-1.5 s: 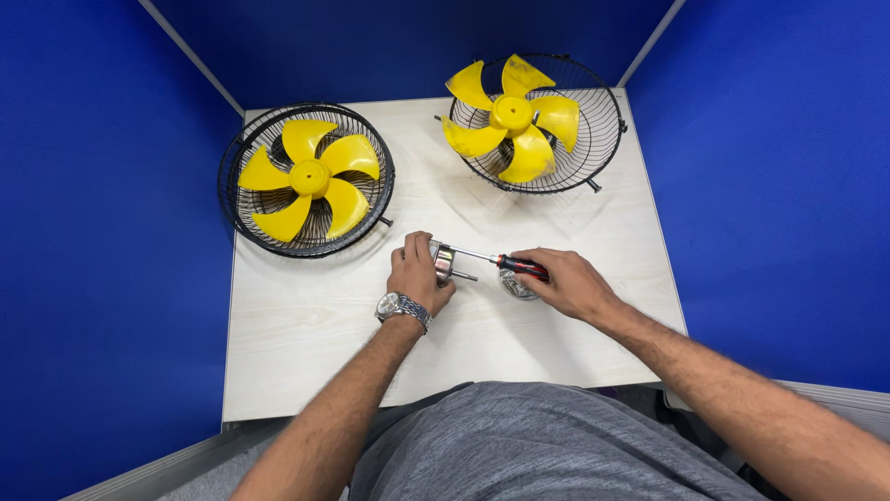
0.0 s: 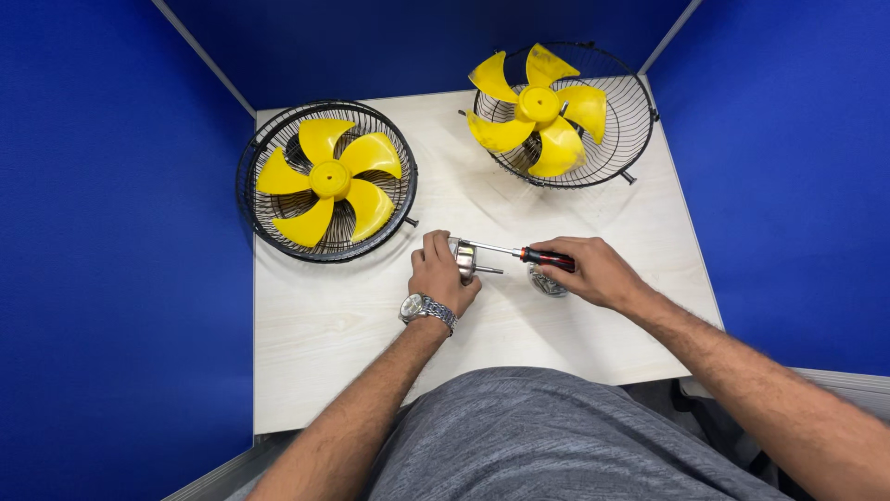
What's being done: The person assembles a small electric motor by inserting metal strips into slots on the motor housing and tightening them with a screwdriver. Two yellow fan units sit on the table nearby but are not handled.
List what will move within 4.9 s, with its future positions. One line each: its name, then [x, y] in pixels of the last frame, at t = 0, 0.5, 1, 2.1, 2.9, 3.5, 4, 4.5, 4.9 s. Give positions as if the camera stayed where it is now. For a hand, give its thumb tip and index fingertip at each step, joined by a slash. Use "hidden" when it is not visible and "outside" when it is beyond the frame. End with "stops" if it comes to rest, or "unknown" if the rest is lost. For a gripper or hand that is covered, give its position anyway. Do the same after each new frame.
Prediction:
red and black screwdriver: [526, 255] [537, 258] [597, 260] [585, 239] stops
left hand: [475, 283]/[446, 234] [476, 284]/[455, 233] [479, 281]/[427, 213] [444, 275]/[441, 272] [464, 282]/[441, 263] [461, 282]/[441, 265] stops
right hand: [542, 273]/[536, 253] [551, 276]/[543, 259] [595, 278]/[603, 257] [558, 271]/[562, 263] [541, 271]/[549, 256] [549, 270]/[548, 255] [551, 274]/[554, 258] [547, 273]/[552, 264] [546, 272]/[552, 272]

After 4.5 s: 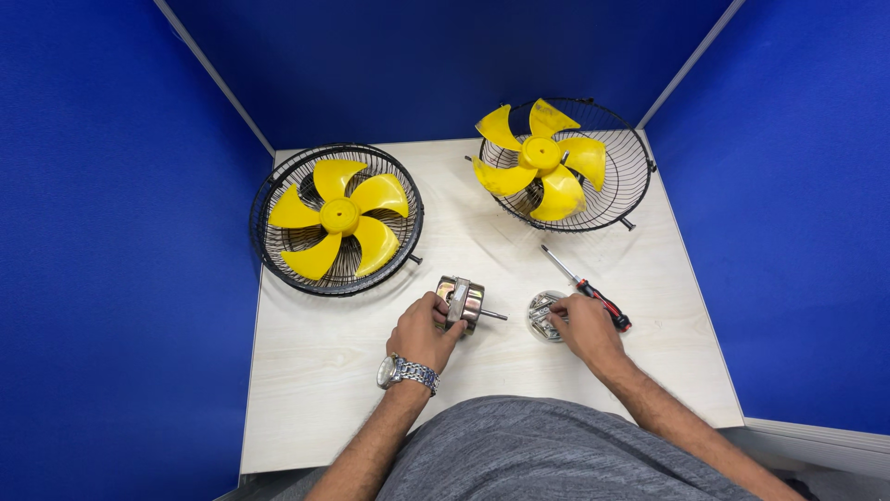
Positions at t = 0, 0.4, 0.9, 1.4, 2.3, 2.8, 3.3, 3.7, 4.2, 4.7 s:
right hand: [549, 318]/[553, 310] [548, 317]/[554, 318] [569, 315]/[570, 310] [556, 312]/[562, 305] [569, 321]/[571, 318] [564, 319]/[566, 316] [567, 311]/[568, 305] [565, 316]/[568, 314] [581, 302]/[568, 300] [544, 307]/[551, 303]

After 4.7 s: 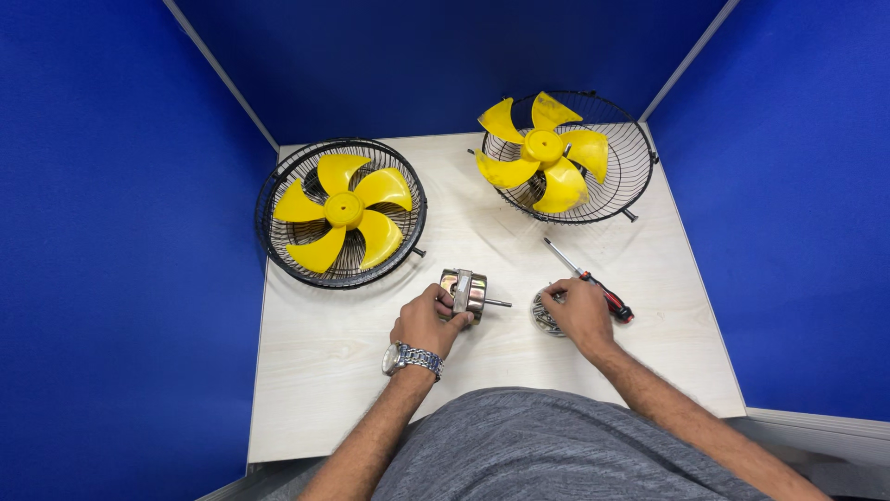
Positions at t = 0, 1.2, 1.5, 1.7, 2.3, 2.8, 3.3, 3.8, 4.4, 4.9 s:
small metal screw: hidden hidden [550, 293] [523, 291] [486, 295] [482, 304] [478, 312] [473, 309] stops
left hand: [471, 318]/[449, 308] [472, 314]/[453, 307] [462, 310]/[451, 305] [462, 309]/[452, 305] [484, 305]/[480, 290] [447, 309]/[443, 303] [453, 315]/[448, 312] [456, 313]/[457, 314] stops
right hand: [543, 297]/[550, 293] [548, 303]/[558, 301] [550, 292]/[557, 292] [524, 292]/[519, 296] [492, 292]/[477, 302] [520, 324]/[509, 319] [489, 319]/[486, 310] [479, 316]/[478, 308] [483, 308]/[484, 303] [480, 307]/[479, 306]

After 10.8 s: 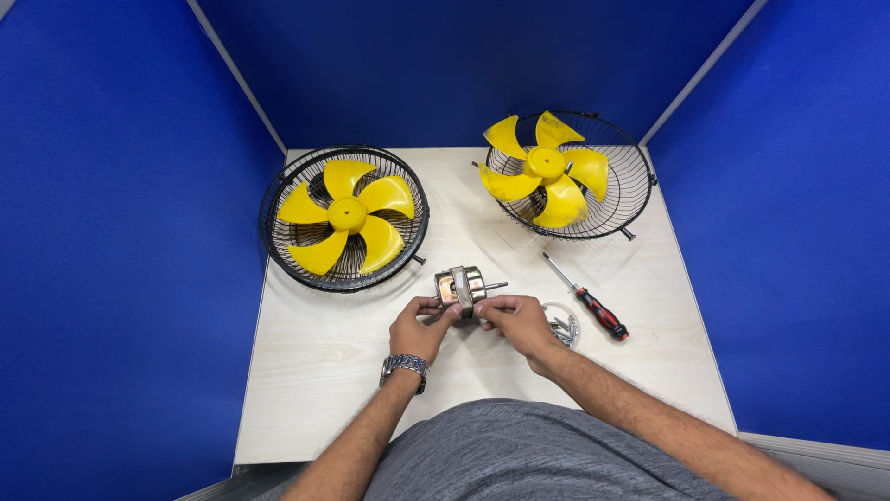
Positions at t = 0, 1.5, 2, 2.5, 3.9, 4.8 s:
left hand: [460, 308]/[439, 307] [459, 318]/[441, 309] [456, 310]/[440, 308] [455, 328]/[436, 308] stops

